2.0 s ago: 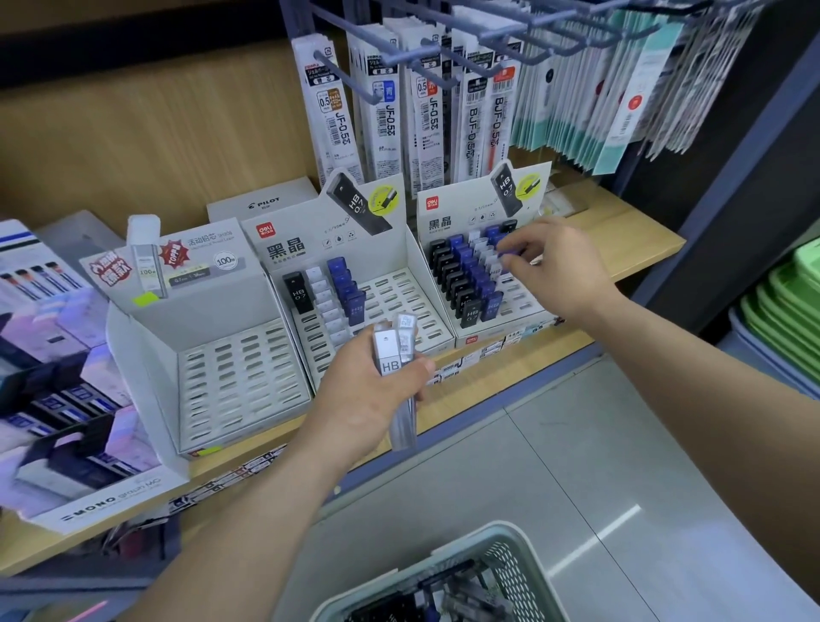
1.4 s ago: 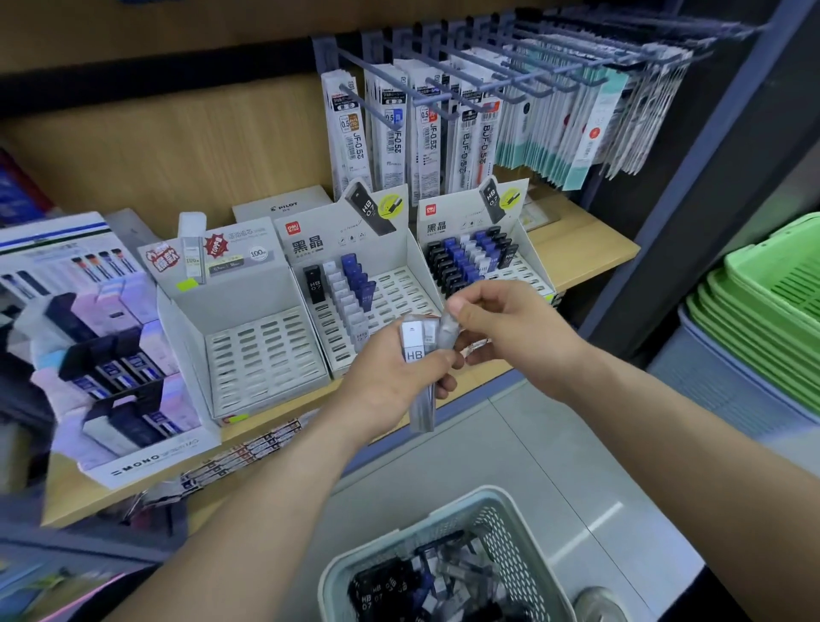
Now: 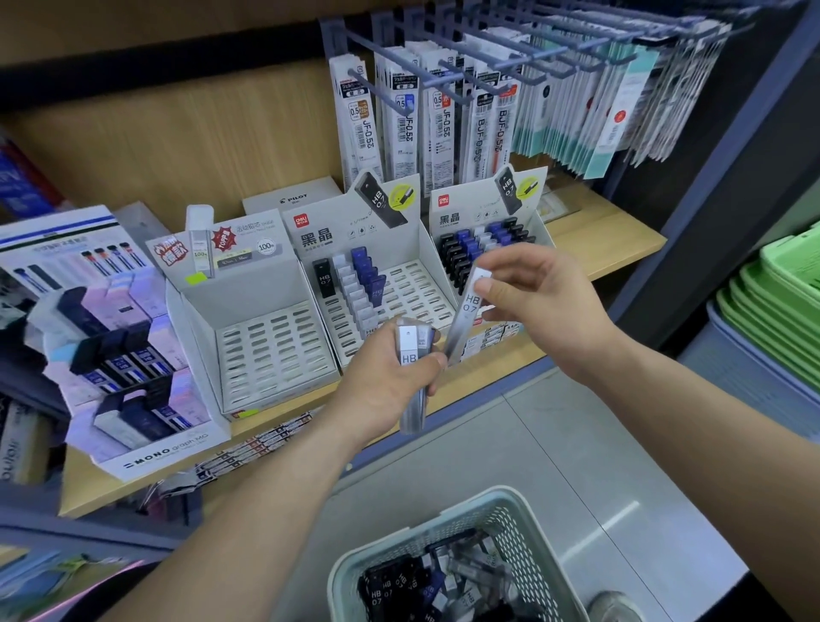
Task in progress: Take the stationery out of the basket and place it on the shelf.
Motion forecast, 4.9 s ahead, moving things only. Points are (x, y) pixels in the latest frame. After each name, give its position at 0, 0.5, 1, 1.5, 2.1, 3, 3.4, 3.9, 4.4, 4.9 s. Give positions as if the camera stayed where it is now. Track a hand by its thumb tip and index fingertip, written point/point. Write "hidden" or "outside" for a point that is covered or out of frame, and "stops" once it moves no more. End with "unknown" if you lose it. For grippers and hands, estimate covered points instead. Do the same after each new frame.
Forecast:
bunch of HB pencil lead cases: (413, 369) (323, 384) (307, 348) (309, 351) (351, 366) (338, 345) (322, 351) (320, 349) (318, 347) (345, 353)
clear HB pencil lead case: (466, 314) (423, 296) (387, 259) (377, 255) (371, 250) stops
clear HB pencil lead case: hidden hidden hidden hidden (357, 340) (407, 279) (393, 258) (384, 264) stops
left hand: (441, 354)/(434, 346) (354, 367)/(346, 355) (340, 334)/(334, 319) (341, 332)/(334, 315) (394, 347)/(379, 342) (372, 325)/(368, 316) (354, 334)/(348, 322) (354, 333)/(347, 319) (353, 334)/(343, 324) (387, 348)/(372, 341)
right hand: (478, 284)/(476, 268) (430, 278)/(430, 271) (397, 250)/(396, 245) (384, 240)/(374, 237) (354, 327)/(354, 317) (436, 245)/(432, 239) (406, 242)/(402, 235) (387, 252)/(379, 247) (383, 252)/(375, 249) (353, 309)/(358, 314)

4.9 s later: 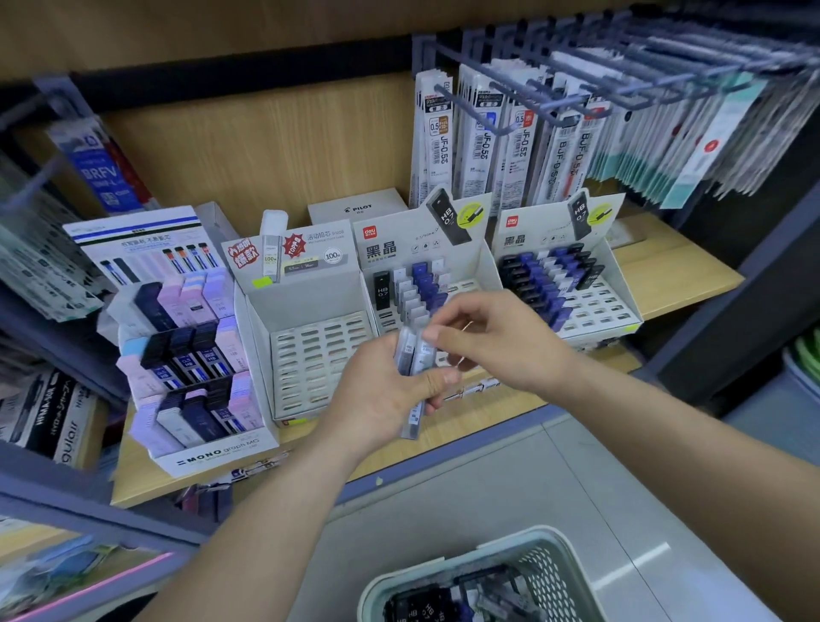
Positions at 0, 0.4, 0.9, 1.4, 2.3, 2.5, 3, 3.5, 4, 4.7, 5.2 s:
bunch of HB pencil lead cases: (411, 375) (431, 370) (434, 364) (404, 363) (389, 357) (404, 356) (436, 363) (439, 361) (504, 357) (500, 355) (511, 353)
clear HB pencil lead case: (424, 359) (458, 343) (467, 336) (487, 306) (450, 293) stops
blue pencil lead case: hidden (442, 354) (442, 357) (415, 359) (400, 352) (417, 351) (491, 348) (490, 356) (623, 318) (580, 286) (592, 286)
left hand: (456, 375)/(440, 365) (465, 361)/(460, 370) (470, 364)/(460, 363) (432, 368)/(431, 364) (419, 361)/(415, 353) (436, 363)/(433, 354) (477, 375)/(479, 364) (480, 372)/(479, 358) (518, 357)/(531, 352) (512, 355)/(525, 340) (525, 358)/(536, 343)
right hand: (425, 330)/(429, 335) (471, 322)/(470, 319) (467, 314)/(471, 298) (505, 280)/(505, 267) (457, 280)/(447, 269) (444, 301)/(440, 305) (515, 324)/(493, 319) (515, 348)/(518, 336) (644, 302)/(642, 289) (597, 278)/(585, 271) (557, 305)/(553, 314)

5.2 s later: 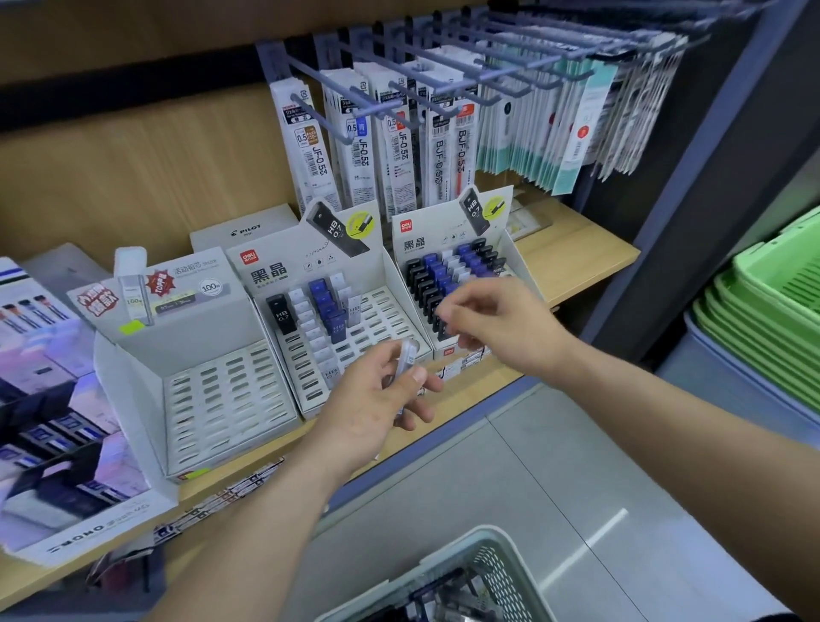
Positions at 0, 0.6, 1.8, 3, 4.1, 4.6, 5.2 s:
bunch of HB pencil lead cases: (405, 365) (394, 399) hidden hidden hidden hidden hidden
clear HB pencil lead case: (406, 359) (430, 368) (480, 290) stops
clear HB pencil lead case: hidden hidden (386, 408) (407, 383) (494, 298) (482, 305) (483, 312)
left hand: (419, 368)/(429, 351) (444, 387)/(434, 367) (410, 394)/(411, 365) (415, 381)/(398, 375) (439, 398)/(415, 355) (428, 407)/(405, 358) (432, 481)/(423, 451)
right hand: (445, 309)/(442, 319) (453, 344)/(448, 331) (491, 279)/(485, 272) (445, 367)/(443, 364) (505, 285)/(505, 282) (492, 292)/(483, 289) (521, 426)/(523, 409)

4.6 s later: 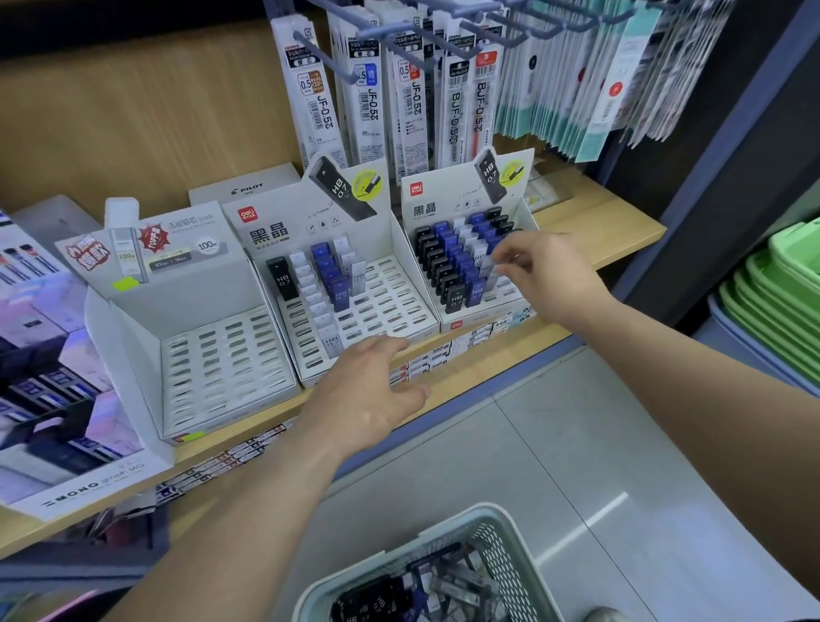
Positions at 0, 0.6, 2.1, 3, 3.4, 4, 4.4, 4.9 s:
pale green plastic basket: (429, 575) (429, 575) (416, 599) (412, 599) (411, 599) (412, 595) (433, 567) (433, 567)
bunch of mixed clear lead cases: hidden hidden hidden (467, 585) (471, 570) (458, 564) (444, 581) (414, 621)
clear HB pencil lead case: hidden hidden hidden hidden hidden (474, 556) (460, 573) (446, 611)
clear HB pencil lead case: hidden hidden hidden hidden hidden (442, 512) (428, 525) (399, 529)
left hand: (431, 379)/(409, 328) (432, 456)/(424, 424) (494, 608)/(448, 551) (500, 611)/(479, 578) (493, 593)/(471, 556) (477, 555)/(471, 542) (463, 573)/(454, 555) (451, 605)/(463, 586)
right hand: (505, 262)/(495, 260) (528, 403)/(531, 387) (497, 508)/(510, 525) (497, 509)/(511, 528) (498, 509)/(509, 528) (498, 510)/(511, 530) (503, 517)/(512, 500) (463, 574)/(465, 584)

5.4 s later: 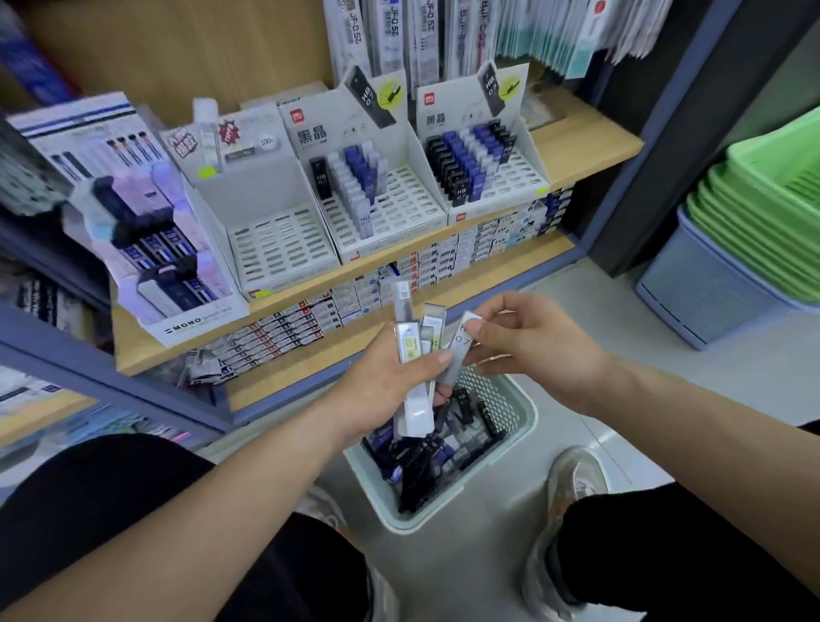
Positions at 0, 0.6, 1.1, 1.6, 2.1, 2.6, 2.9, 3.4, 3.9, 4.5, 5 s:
bunch of mixed clear lead cases: (414, 365) (371, 302) (348, 286) (399, 214) (424, 211) (423, 211) (422, 210) (422, 212) (394, 194) (266, 210) (200, 271)
clear HB pencil lead case: (459, 349) (432, 250) (391, 183) (486, 139) (515, 160) (497, 176) (491, 181) hidden hidden hidden hidden
white-capped lead case with yellow label: (432, 328) (382, 274) (361, 262) (415, 195) (437, 191) (435, 192) (436, 190) (446, 199) (440, 187) (341, 195) (241, 192)
clear HB pencil lead case: (402, 301) (349, 249) (328, 240) (391, 163) (415, 164) (413, 164) (412, 161) (417, 161) (379, 143) (238, 158) (181, 216)
left hand: (449, 352)/(442, 344) (395, 290)/(385, 280) (374, 276)/(364, 265) (425, 208)/(411, 198) (446, 202)/(434, 196) (443, 204)/(434, 196) (442, 204)/(437, 195) (445, 206)/(449, 195) (412, 182)/(405, 168) (290, 201)/(287, 192) (225, 261)/(221, 245)
right hand: (466, 325)/(474, 328) (441, 232)/(446, 226) (403, 172)/(406, 167) (497, 123)/(498, 118) (522, 143)/(519, 135) (513, 166)/(509, 159) (494, 174)/(486, 170) (446, 173)/(443, 170) (459, 169)/(450, 163) (343, 202)/(316, 139) (247, 185)/(238, 167)

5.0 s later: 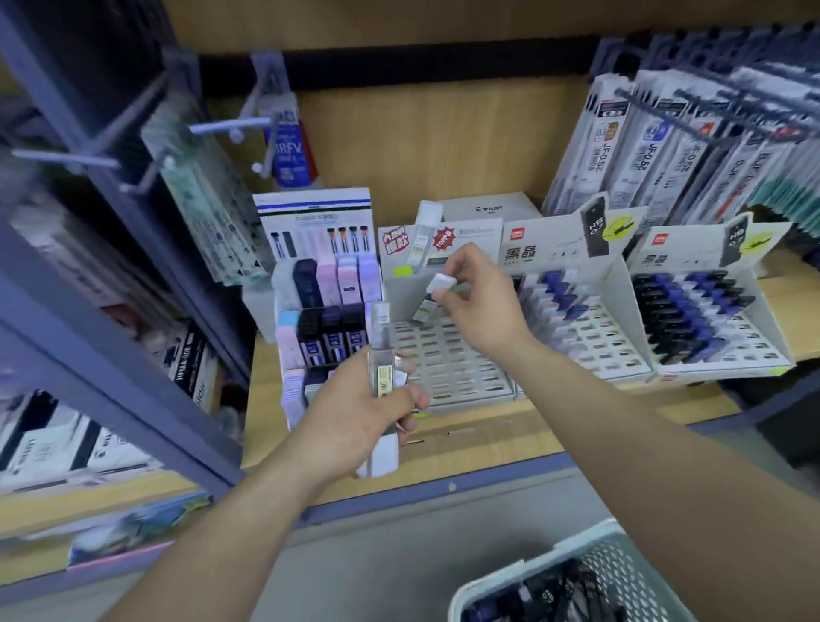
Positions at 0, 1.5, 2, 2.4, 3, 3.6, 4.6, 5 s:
bunch of mixed clear lead cases: (383, 395) (407, 385) (405, 357) (493, 367) (603, 390) (630, 385) (531, 338) (514, 333)
white-capped lead case with yellow label: (432, 299) hidden (406, 305) stops
clear HB pencil lead case: (381, 326) (412, 311) (463, 328) (580, 339) (684, 358) (783, 327) (590, 313) (588, 316)
left hand: (415, 389)/(414, 368) (444, 384)/(445, 365) (434, 337)/(429, 313) (529, 335)/(528, 333) (639, 384)/(638, 368) (671, 378)/(669, 363) (563, 318)/(560, 305) (547, 312)/(535, 292)
right hand: (440, 294)/(448, 279) (410, 304)/(402, 289) (493, 328)/(495, 321) (602, 347)/(606, 334) (709, 327)/(715, 316) (805, 302)/(801, 290) (602, 295)/(594, 287) (600, 299)/(587, 290)

